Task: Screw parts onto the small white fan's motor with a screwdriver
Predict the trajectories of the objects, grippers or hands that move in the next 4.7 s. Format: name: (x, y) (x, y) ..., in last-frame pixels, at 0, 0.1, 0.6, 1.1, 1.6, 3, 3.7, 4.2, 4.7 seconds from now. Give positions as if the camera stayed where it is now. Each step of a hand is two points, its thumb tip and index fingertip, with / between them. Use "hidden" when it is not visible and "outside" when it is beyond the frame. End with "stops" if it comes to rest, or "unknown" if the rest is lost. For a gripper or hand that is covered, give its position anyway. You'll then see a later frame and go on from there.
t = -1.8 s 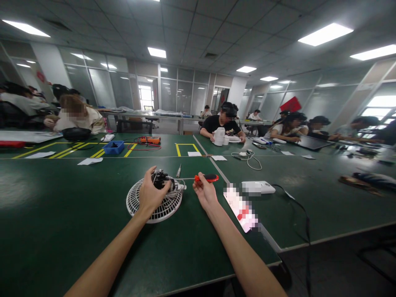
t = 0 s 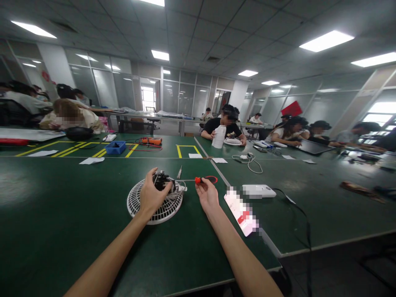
right hand: (201, 175)/(204, 179) (202, 175)/(205, 179) (202, 175)/(205, 178) (203, 174)/(207, 177) (203, 174)/(208, 178) (203, 174)/(207, 178) (207, 174)/(208, 178) (210, 174)/(209, 177) (205, 176)/(207, 178)

